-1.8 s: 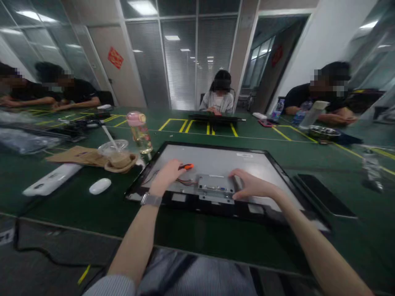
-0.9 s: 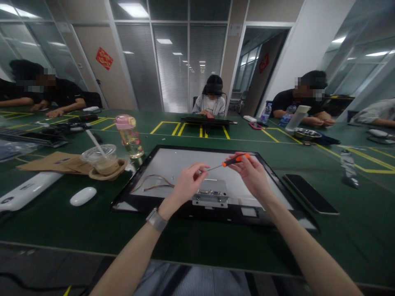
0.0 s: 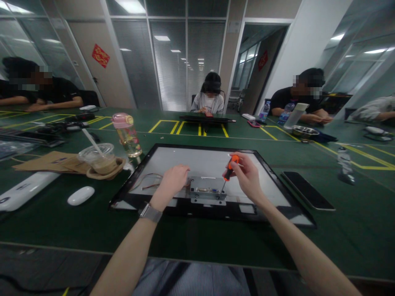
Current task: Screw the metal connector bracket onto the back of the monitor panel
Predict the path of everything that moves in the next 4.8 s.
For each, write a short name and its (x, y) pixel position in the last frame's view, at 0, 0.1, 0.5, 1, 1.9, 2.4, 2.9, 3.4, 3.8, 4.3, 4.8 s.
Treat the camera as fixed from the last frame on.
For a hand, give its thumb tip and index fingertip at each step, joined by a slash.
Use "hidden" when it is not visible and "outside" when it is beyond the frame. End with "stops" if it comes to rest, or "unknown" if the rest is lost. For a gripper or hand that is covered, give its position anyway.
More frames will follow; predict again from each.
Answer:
left hand: (186, 171)/(189, 173) (186, 171)/(189, 173) (187, 172)/(190, 173) (188, 173)/(190, 175) (189, 175)/(190, 175) (189, 176)/(191, 176) (189, 177)/(195, 177) stops
right hand: (231, 163)/(230, 157) (230, 163)/(229, 157) (231, 162)/(230, 157) (229, 167)/(228, 160) stops

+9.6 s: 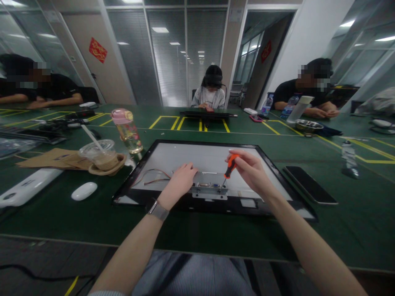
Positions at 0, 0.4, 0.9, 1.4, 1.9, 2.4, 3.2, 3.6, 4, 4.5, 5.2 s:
orange and black screwdriver: (228, 172) (227, 171) (226, 169) (226, 168) (216, 170) (213, 172) (208, 173) (204, 172) (205, 173) (206, 175) (209, 171)
right hand: (235, 159)/(230, 153) (235, 159)/(231, 154) (233, 157)/(228, 150) (229, 161)/(228, 147) (223, 166)/(223, 155) (220, 167)/(220, 157) (218, 169)/(211, 158) (210, 161)/(202, 155) (208, 163)/(206, 160) (211, 166)/(208, 163) (213, 164)/(210, 157)

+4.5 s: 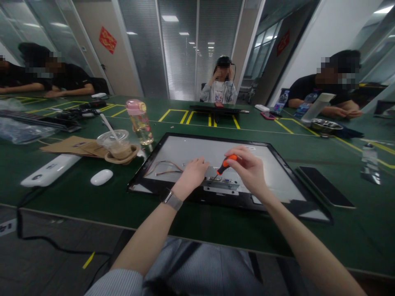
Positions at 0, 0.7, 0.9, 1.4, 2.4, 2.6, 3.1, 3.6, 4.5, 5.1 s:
right hand: (226, 160)/(224, 158) (228, 158)/(226, 152) (230, 157)/(225, 151) (226, 161)/(224, 152) (226, 161)/(222, 150) (231, 158)/(222, 151) (230, 159)/(219, 154) (231, 158)/(221, 152) (229, 159)/(221, 152) (224, 164)/(224, 160)

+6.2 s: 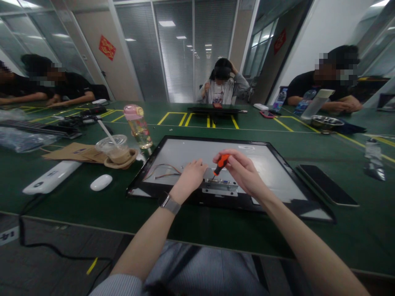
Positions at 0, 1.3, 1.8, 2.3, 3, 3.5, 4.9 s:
right hand: (228, 157)/(220, 155) (223, 162)/(218, 155) (223, 163)/(217, 156) (227, 160)/(217, 150) (221, 167)/(222, 163) (225, 164)/(220, 166) (228, 157)/(218, 154)

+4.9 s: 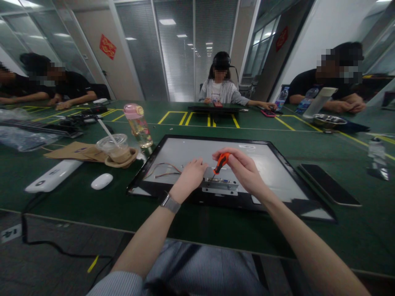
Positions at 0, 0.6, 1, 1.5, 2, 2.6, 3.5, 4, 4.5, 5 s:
right hand: (228, 156)/(219, 153) (227, 157)/(217, 155) (226, 160)/(218, 156) (226, 158)/(218, 154) (223, 162)/(219, 158) (222, 163)/(218, 161) (226, 158)/(217, 156) (224, 161)/(218, 159) (223, 162)/(219, 161) (226, 159)/(218, 157)

